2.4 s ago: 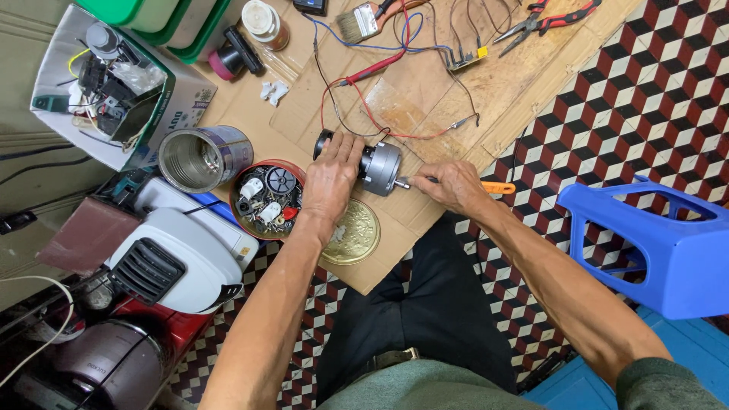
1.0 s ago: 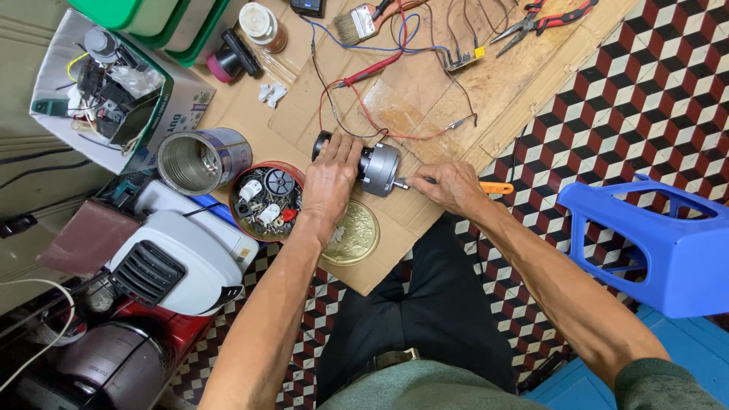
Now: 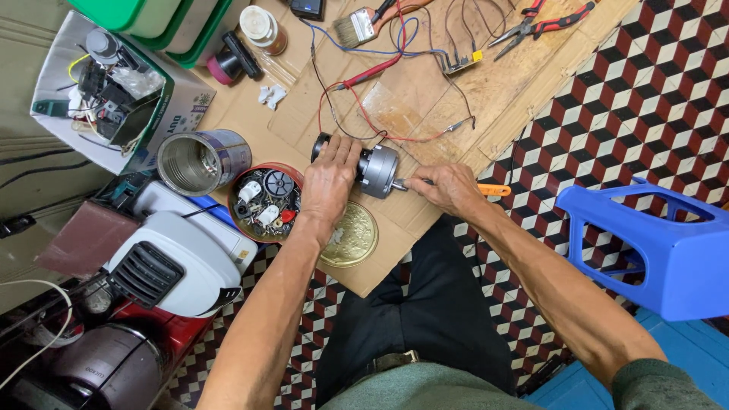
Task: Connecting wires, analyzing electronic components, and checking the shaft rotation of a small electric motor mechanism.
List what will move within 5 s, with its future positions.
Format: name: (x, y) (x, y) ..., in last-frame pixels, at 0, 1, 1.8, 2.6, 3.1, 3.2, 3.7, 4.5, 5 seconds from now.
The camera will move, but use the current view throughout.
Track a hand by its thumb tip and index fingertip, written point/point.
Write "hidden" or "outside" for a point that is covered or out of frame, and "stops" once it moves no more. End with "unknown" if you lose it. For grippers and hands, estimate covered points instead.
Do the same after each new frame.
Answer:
black and silver gear motor: (358, 164) (357, 165) (358, 148) (358, 148) (354, 145) (354, 145) (355, 144) (360, 147) (366, 157)
orange utility knife: (458, 187) (458, 186) (501, 154) outside stops
left hand: (344, 168)/(355, 140) (342, 168)/(355, 140) (344, 152)/(353, 125) (342, 152)/(350, 124) (338, 148)/(347, 120) (338, 148)/(347, 120) (338, 149)/(347, 120) (345, 180)/(347, 144) (458, 243)/(461, 242)
right hand: (409, 183)/(416, 184) (408, 185)/(416, 184) (479, 152)/(480, 151) (430, 188)/(427, 185) (398, 170)/(394, 170) (395, 170)/(393, 167) (398, 164)/(395, 163) (496, 194)/(487, 207) (596, 158)/(591, 174)

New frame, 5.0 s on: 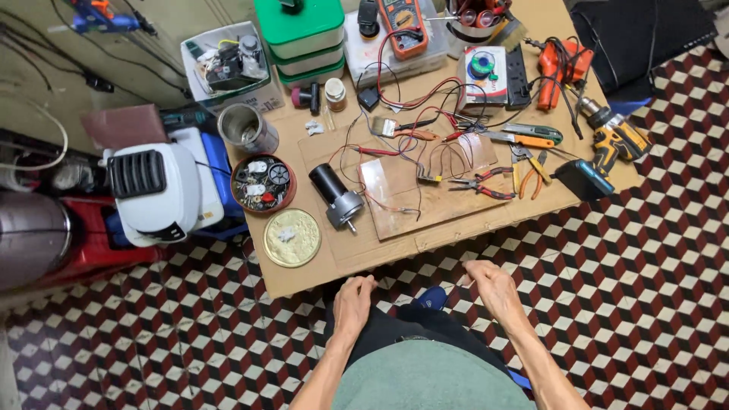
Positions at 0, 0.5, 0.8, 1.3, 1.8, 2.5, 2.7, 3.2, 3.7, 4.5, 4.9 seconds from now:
black power plug with cord: hidden hidden hidden hidden hidden (542, 91) (544, 82) (538, 81) (535, 89) (538, 79) (560, 71)
left hand: (369, 277)/(372, 283) (441, 272)/(438, 263) (469, 228)/(470, 242) (506, 176)/(503, 183) (560, 158)/(556, 159) (561, 118)/(542, 101) (544, 124)/(532, 99) (532, 134)/(522, 106) (536, 128)/(517, 104) (541, 125)/(530, 117) (545, 134)/(537, 125)
right hand: (472, 265)/(469, 282) (494, 262)/(492, 281) (532, 226)/(514, 233) (578, 137)/(555, 145) (602, 74)/(595, 89) (542, 89)/(537, 84) (547, 86)/(541, 77) (544, 86)/(540, 79) (541, 92)/(539, 83) (545, 82)/(540, 70) (564, 78)/(554, 66)

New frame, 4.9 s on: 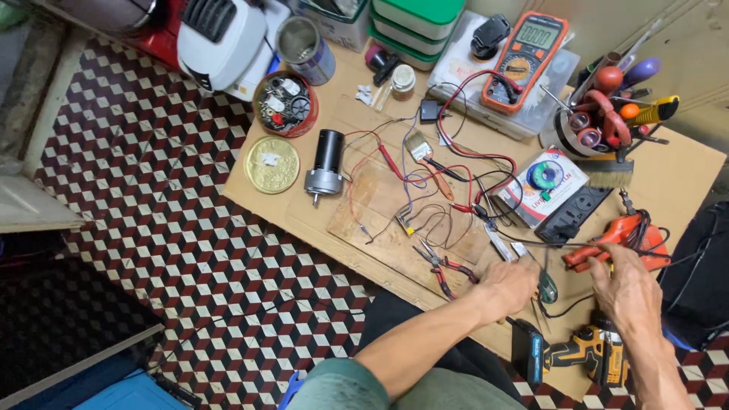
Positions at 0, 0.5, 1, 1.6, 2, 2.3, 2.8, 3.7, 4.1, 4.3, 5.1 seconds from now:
black and silver gear motor: (326, 164) (326, 164) (325, 154) (328, 146) (328, 147) (328, 142) (321, 136) (314, 136) (323, 141) (327, 140) (327, 134)
left hand: (523, 285)/(530, 271) (325, 263)/(328, 260) (313, 190)/(314, 191) (318, 183)/(322, 191) (318, 185)/(321, 191) (315, 180)/(317, 188) (339, 127)/(323, 121) (327, 130)/(315, 120) (338, 134)/(326, 127) (336, 132)/(331, 131) (335, 197)/(339, 206)
right hand: (590, 264)/(599, 245) (430, 292)/(435, 281) (336, 249)/(346, 249) (316, 253)/(328, 256) (319, 246)/(329, 251) (322, 248)/(332, 251) (331, 255)/(338, 259) (339, 260)/(348, 264) (336, 263)/(345, 264) (341, 261)/(345, 270) (352, 210)/(359, 210)

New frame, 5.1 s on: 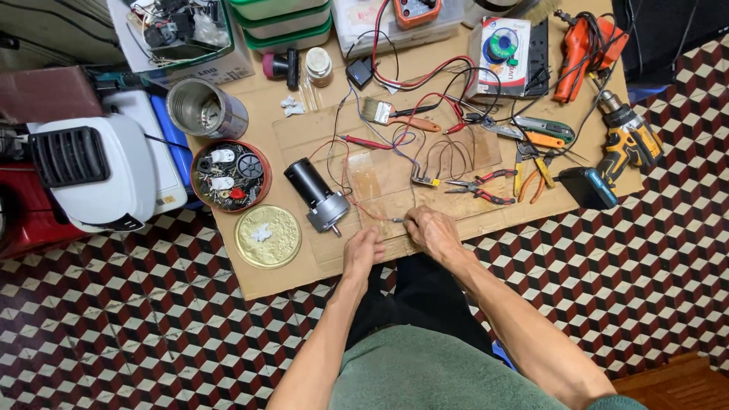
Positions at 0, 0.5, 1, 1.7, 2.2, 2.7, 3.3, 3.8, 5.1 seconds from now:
small circuit board with wires: (426, 181) (426, 181) (426, 181) (426, 181) (426, 181) (426, 181) (426, 181) (425, 185) (442, 193)
red multimeter probe: (367, 142) (367, 142) (367, 142) (367, 142) (363, 144) (370, 120) (366, 138) stops
left hand: (376, 229)/(381, 232) (375, 201)/(381, 209) (347, 204)/(349, 206) (327, 125)/(321, 119) (341, 107)/(336, 108) (364, 120)/(360, 124) (301, 154)/(258, 141) (398, 213)/(389, 200) (465, 198)/(453, 170)
right hand: (406, 223)/(407, 217) (401, 225)/(407, 229) (451, 223)/(449, 214) (409, 132)/(407, 132) (382, 127)/(380, 132) (366, 102)/(369, 115) (421, 115)/(427, 130) (425, 200)/(425, 203) (501, 194)/(482, 119)

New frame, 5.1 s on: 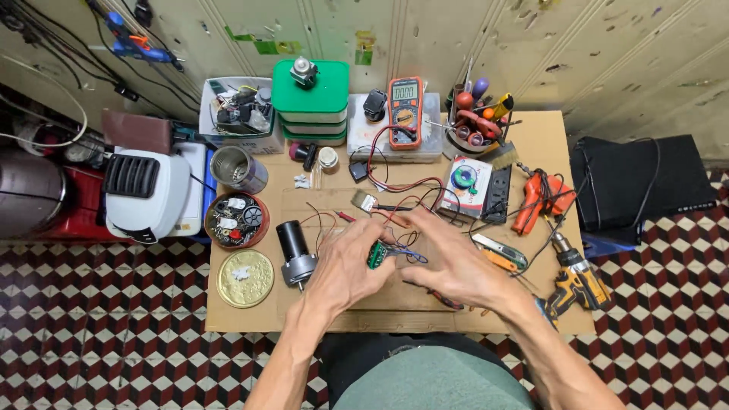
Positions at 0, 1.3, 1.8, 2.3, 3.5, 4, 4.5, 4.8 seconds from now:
black and silver gear motor: (296, 253) (296, 253) (296, 253) (296, 253) (286, 271) (326, 285) (340, 289) (346, 290)
small circuit board with wires: (377, 254) (365, 235) (253, 242) (365, 268) (374, 263) (374, 263) hidden hidden
left hand: (386, 259)/(384, 237) (372, 245)/(397, 239) (268, 250)/(287, 247) (331, 285)/(356, 296) (254, 265)/(276, 250) (298, 282)/(317, 264) (316, 287)/(338, 264) (319, 288)/(342, 266)
right hand: (414, 266)/(415, 211) (392, 273)/(407, 292) (416, 251)/(420, 256) (407, 215)/(401, 215) (373, 267)/(369, 256) (362, 291)/(355, 261) (363, 310)/(355, 264) (357, 324)/(343, 258)

